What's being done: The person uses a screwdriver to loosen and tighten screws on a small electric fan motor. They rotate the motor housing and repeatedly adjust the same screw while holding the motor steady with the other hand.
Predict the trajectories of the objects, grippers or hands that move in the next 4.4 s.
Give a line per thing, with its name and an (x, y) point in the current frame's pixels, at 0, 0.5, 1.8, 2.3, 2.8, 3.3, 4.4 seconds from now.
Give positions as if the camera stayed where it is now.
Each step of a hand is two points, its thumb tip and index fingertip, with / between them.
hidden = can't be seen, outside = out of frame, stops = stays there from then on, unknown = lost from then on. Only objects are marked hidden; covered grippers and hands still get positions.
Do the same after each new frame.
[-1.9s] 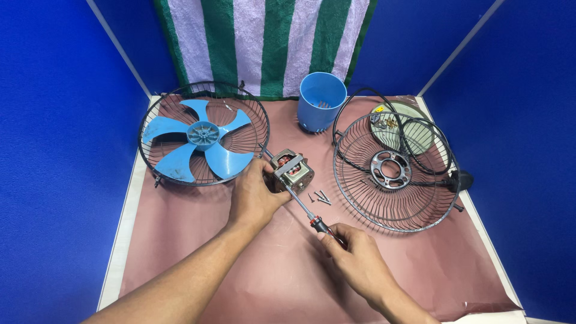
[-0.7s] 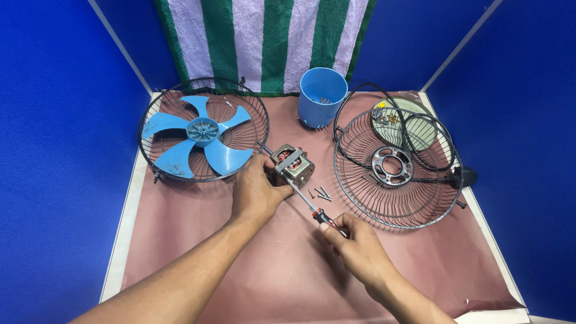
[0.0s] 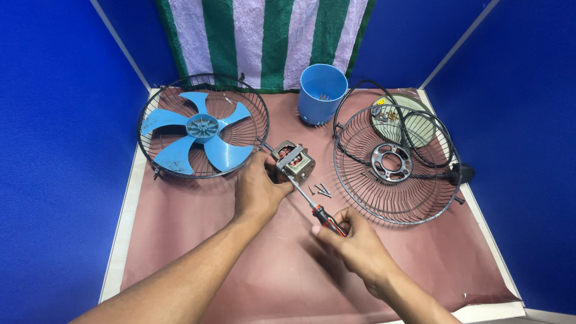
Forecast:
right hand: (317, 229)/(331, 233) (325, 219)/(335, 225) (327, 213)/(340, 217) (326, 210)/(333, 225) (323, 209)/(322, 222) (321, 218)/(326, 218) (320, 215)/(331, 219)

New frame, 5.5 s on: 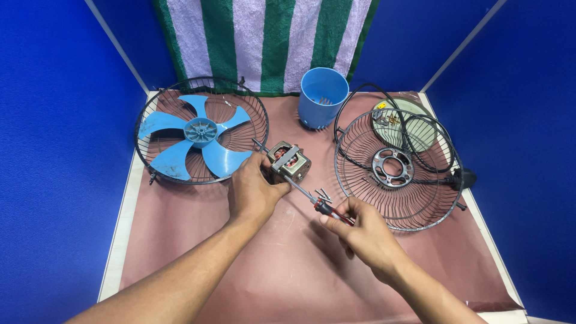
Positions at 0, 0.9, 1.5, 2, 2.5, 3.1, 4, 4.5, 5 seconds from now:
long silver screw: (325, 199) (325, 199) (325, 199) (325, 199) hidden hidden (307, 195) hidden hidden
left hand: (290, 186)/(266, 171) (291, 183)/(267, 169) (291, 184)/(266, 169) (304, 186)/(273, 146) (301, 202)/(279, 171) (305, 222)/(271, 185) (303, 197)/(300, 195) (309, 194)/(306, 192) (309, 190)/(306, 191)
right hand: (325, 219)/(336, 225) (320, 214)/(331, 217) (326, 209)/(321, 222) (351, 208)/(338, 218) (327, 207)/(330, 211) (321, 207)/(324, 196) (316, 198)/(307, 196) (313, 197)/(313, 207) (317, 193)/(315, 197)

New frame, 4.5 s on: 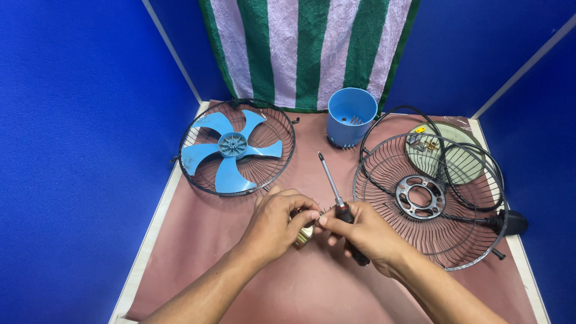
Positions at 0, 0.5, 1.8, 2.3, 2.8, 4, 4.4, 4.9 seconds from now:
left hand: (315, 215)/(314, 213) (314, 211)/(313, 211) (314, 208)/(309, 210) (316, 212)/(312, 214) (299, 197)/(300, 196) (296, 203)/(299, 195) (300, 197)/(302, 191) (300, 194)/(302, 191)
right hand: (319, 218)/(320, 228) (324, 215)/(324, 219) (327, 217)/(323, 215) (325, 219)/(327, 225) (335, 221)/(341, 217) (319, 211)/(323, 216) (318, 214)/(320, 205) (320, 214)/(322, 207)

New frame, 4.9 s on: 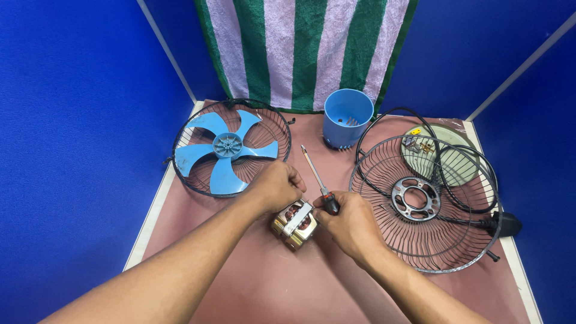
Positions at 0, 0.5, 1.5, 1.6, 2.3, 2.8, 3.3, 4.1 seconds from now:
left hand: (298, 193)/(300, 190) (301, 199)/(300, 193) (307, 208)/(295, 203) (314, 231)/(294, 201) (307, 225)/(298, 196) (309, 233)/(302, 198) (303, 216)/(293, 190) (305, 215)/(291, 187)
right hand: (317, 213)/(319, 206) (317, 212)/(319, 205) (317, 212)/(318, 207) (318, 210)/(318, 211) (311, 210)/(310, 209) (315, 217)/(311, 218) (306, 219)/(304, 209) (329, 240)/(324, 217)

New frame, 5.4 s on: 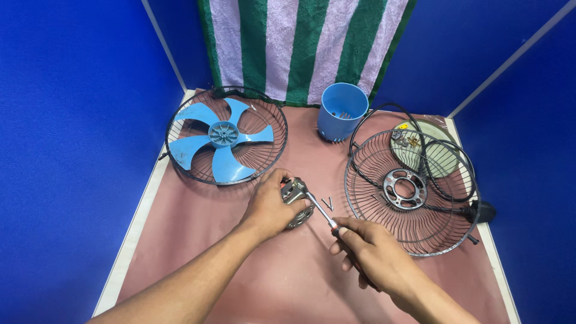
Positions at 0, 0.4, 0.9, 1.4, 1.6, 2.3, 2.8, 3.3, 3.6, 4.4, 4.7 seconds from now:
left hand: (306, 207)/(292, 182) (305, 207)/(291, 180) (308, 208)/(295, 181) (305, 202)/(288, 178) (303, 200)/(285, 178) (290, 190)/(272, 172) (292, 196)/(273, 170) (278, 172)/(279, 172) (281, 173)/(282, 172) (280, 178)/(282, 176) (280, 178)/(281, 176)
right hand: (338, 230)/(331, 224) (335, 234)/(337, 247) (341, 231)/(335, 244) (340, 222)/(341, 244) (338, 228)/(347, 229) (320, 220)/(335, 215) (329, 227)/(332, 227) (341, 240)/(341, 234) (342, 240)/(345, 237) (298, 188)/(304, 197) (298, 190)/(302, 193)

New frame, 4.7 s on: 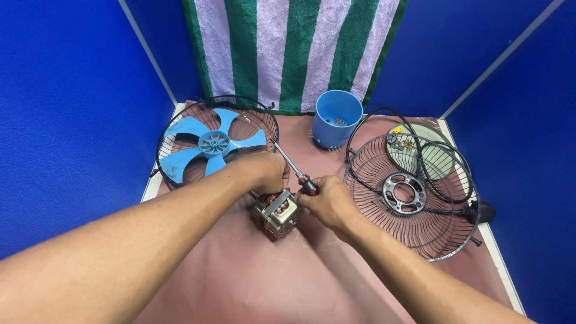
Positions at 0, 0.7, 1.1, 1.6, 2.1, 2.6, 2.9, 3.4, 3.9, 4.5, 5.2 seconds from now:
left hand: (278, 188)/(280, 186) (277, 188)/(277, 185) (279, 188)/(276, 181) (287, 189)/(285, 189) (280, 188)/(279, 187) (280, 189)/(270, 187) (270, 188)/(266, 187) (294, 222)/(277, 186) (289, 210)/(275, 189) (287, 208)/(272, 186) (291, 209)/(277, 185)
right hand: (297, 199)/(302, 202) (297, 198)/(298, 201) (297, 199)/(298, 202) (297, 199)/(297, 202) (296, 200)/(299, 204) (295, 199)/(296, 203) (296, 200)/(297, 203) (295, 198)/(297, 205) (307, 206)/(305, 198) (339, 234)/(338, 213) (337, 235)/(338, 218)

